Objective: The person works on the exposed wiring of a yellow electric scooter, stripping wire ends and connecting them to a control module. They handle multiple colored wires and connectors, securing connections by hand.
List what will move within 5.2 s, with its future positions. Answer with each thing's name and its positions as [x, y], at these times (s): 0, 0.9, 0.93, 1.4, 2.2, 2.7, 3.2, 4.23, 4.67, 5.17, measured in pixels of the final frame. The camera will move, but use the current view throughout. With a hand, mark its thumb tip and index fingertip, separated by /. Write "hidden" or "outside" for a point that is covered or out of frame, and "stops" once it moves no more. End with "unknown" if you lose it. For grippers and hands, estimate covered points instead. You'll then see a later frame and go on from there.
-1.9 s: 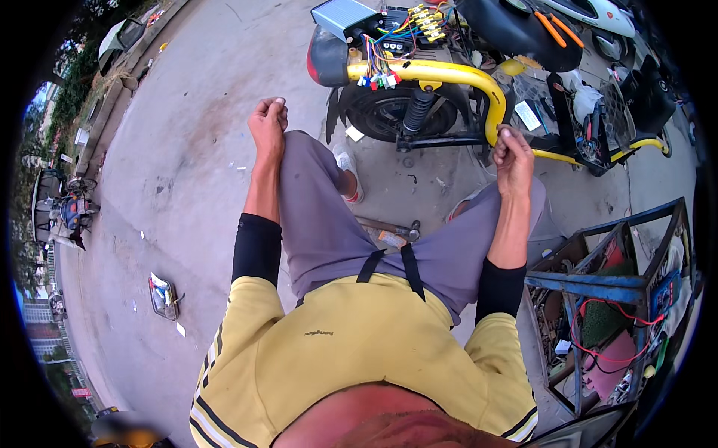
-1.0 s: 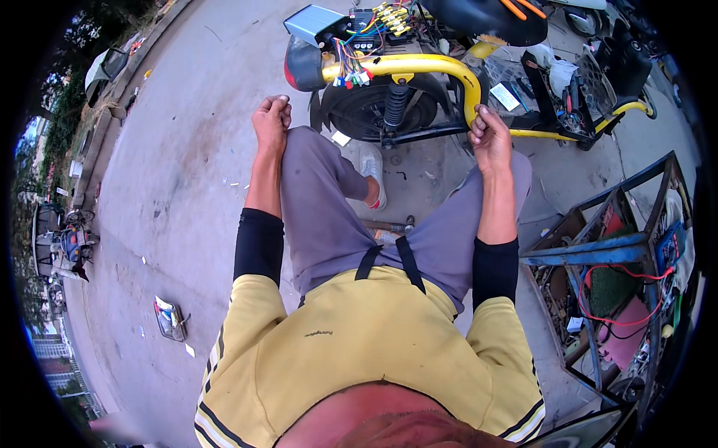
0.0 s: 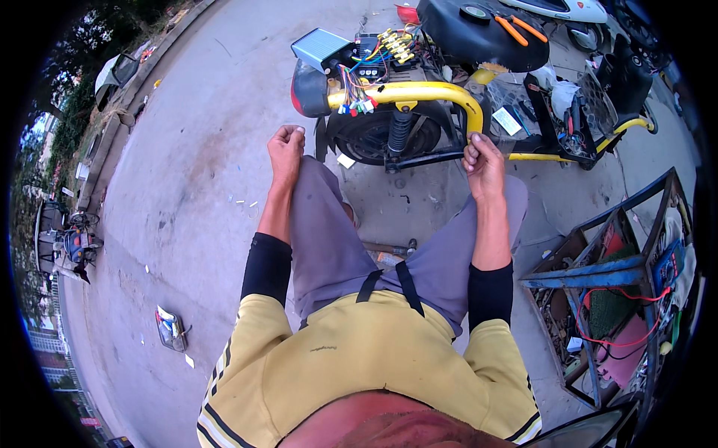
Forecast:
multicolored wire bundle with connectors: [355, 94] [347, 79] [347, 79] [355, 85] [354, 86] [353, 84] [351, 84] [362, 95] stops
left hand: [300, 129]/[303, 131] [377, 91]/[375, 81] [376, 91]/[374, 82] [368, 94]/[366, 87] [363, 92]/[363, 87] [366, 90]/[363, 87] [362, 91]/[358, 89] [356, 85]/[357, 84] [360, 87]/[359, 85] [365, 88]/[364, 88]
right hand: [474, 136]/[468, 134] [387, 85]/[385, 77] [387, 85]/[386, 78] [377, 91]/[379, 84] [374, 86]/[377, 82] [377, 87]/[381, 83] [373, 87]/[377, 85] stops

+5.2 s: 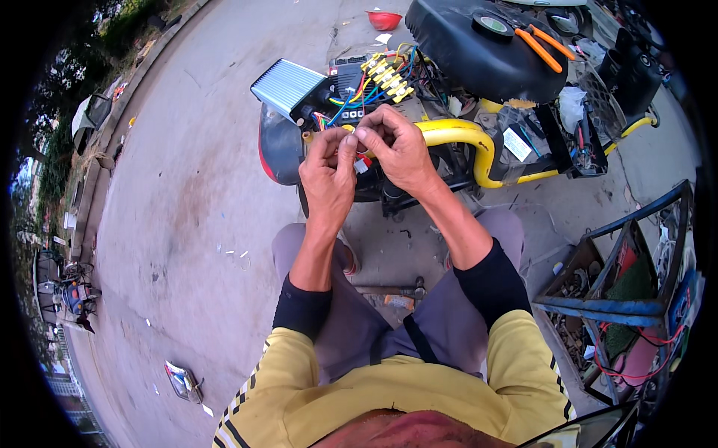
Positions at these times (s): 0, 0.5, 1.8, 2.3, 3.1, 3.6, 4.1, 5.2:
left hand: [350, 138]/[349, 136] [346, 140]/[346, 140] [327, 138]/[325, 137] [352, 144]/[350, 141] [347, 142]/[351, 138] [348, 142]/[350, 135] [350, 143]/[356, 139] [353, 143]/[357, 146]
right hand: [356, 133]/[362, 132] [356, 137]/[358, 134] [383, 128]/[381, 115] [366, 142]/[361, 131] [367, 141]/[367, 133] [368, 140]/[367, 132] [366, 144]/[366, 133] [368, 136]/[364, 128]

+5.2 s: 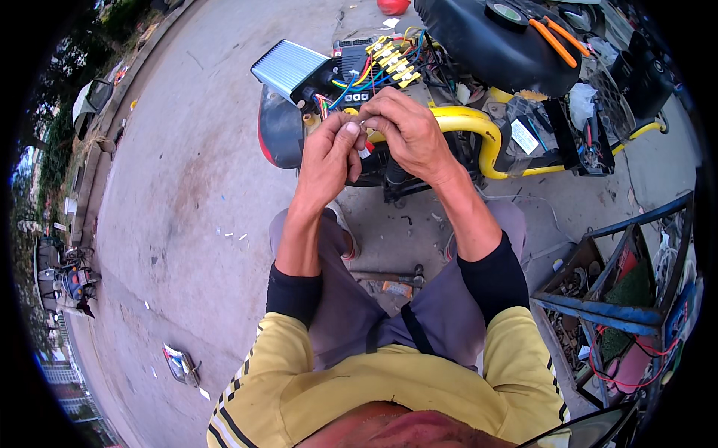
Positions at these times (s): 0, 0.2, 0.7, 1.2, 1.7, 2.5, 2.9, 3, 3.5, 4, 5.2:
left hand: [356, 127]/[360, 130] [363, 134]/[355, 124] [352, 124]/[354, 131] [354, 123]/[349, 117] [373, 148]/[366, 132] [357, 133]/[354, 116] [356, 134]/[354, 123] [355, 135]/[353, 125] [361, 141]/[354, 129] [353, 136]/[348, 122] [347, 132]/[348, 119]
right hand: [372, 120]/[368, 112] [373, 119]/[371, 111] [368, 121]/[366, 113] [372, 118]/[369, 110] [392, 127]/[382, 116] [374, 124]/[371, 120] [374, 126]/[374, 121] [376, 126]/[376, 122] [375, 131]/[375, 125] [375, 126]/[373, 122] [370, 125]/[372, 123]

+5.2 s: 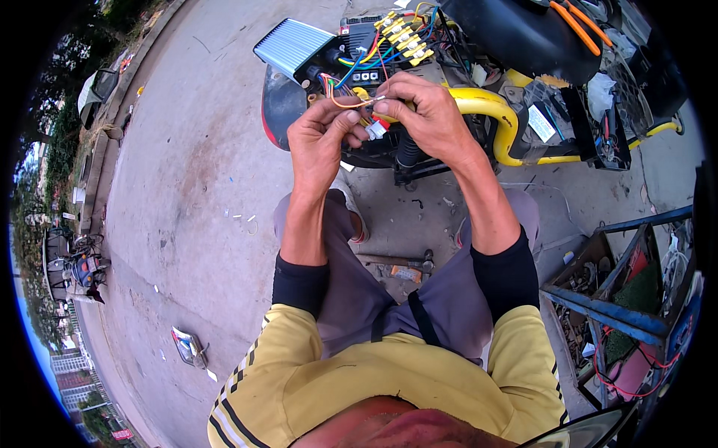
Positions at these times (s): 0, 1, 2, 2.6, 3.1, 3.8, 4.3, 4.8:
left hand: [355, 113]/[357, 100] [362, 119]/[359, 104] [364, 120]/[361, 107] [365, 118]/[364, 103] [365, 118]/[358, 102] [331, 121]/[336, 120] [173, 393]/[192, 334] [235, 331]/[249, 292]
right hand: [380, 106]/[382, 104] [379, 107]/[383, 103] [381, 111]/[383, 104] [377, 109]/[377, 104] [379, 111]/[377, 102] [376, 114]/[377, 102] [372, 124]/[379, 111] [372, 130]/[380, 115]

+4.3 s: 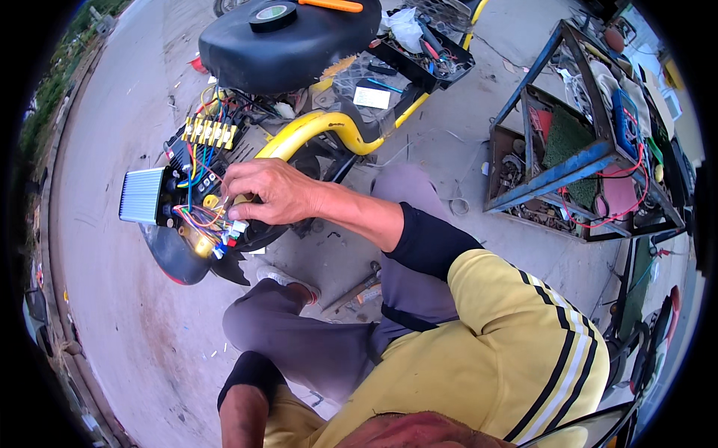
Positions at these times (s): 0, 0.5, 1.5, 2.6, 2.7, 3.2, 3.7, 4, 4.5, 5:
left hand: outside [256, 440]/[246, 407] [249, 427]/[245, 403] [261, 430]/[242, 415] [259, 424]/[244, 413] [253, 421]/[244, 408] [263, 416]/[253, 411] [262, 417]/[252, 411] [264, 425]/[251, 415] [263, 429]/[249, 417]
right hand: [235, 218]/[234, 203] [238, 222]/[236, 206] [234, 229]/[234, 212] [233, 232]/[233, 221] stops

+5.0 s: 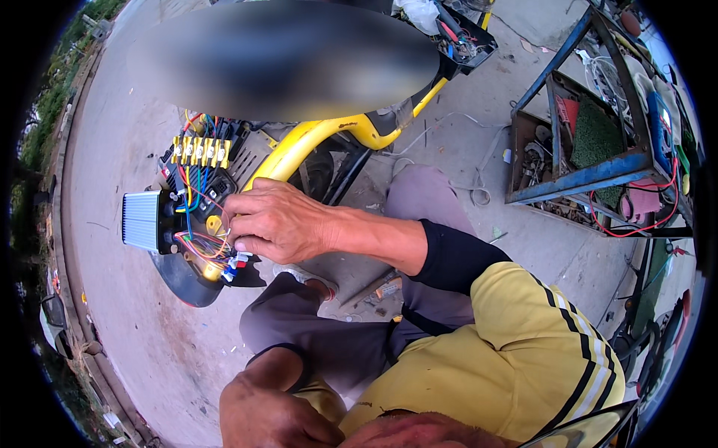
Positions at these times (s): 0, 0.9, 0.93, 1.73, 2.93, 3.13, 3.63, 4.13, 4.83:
left hand: outside outside outside [161, 198]/[157, 194] [186, 185]/[168, 178] [186, 187]/[170, 178] [184, 189]/[172, 181] [183, 187]/[169, 179] [184, 188]/[167, 177]
right hand: [239, 251]/[241, 241] [254, 242]/[246, 234] [255, 242]/[246, 234] [254, 225]/[242, 216] [263, 199]/[259, 196] [262, 198]/[259, 194] [262, 196]/[260, 192] [262, 198]/[259, 196] [193, 169]/[176, 159]

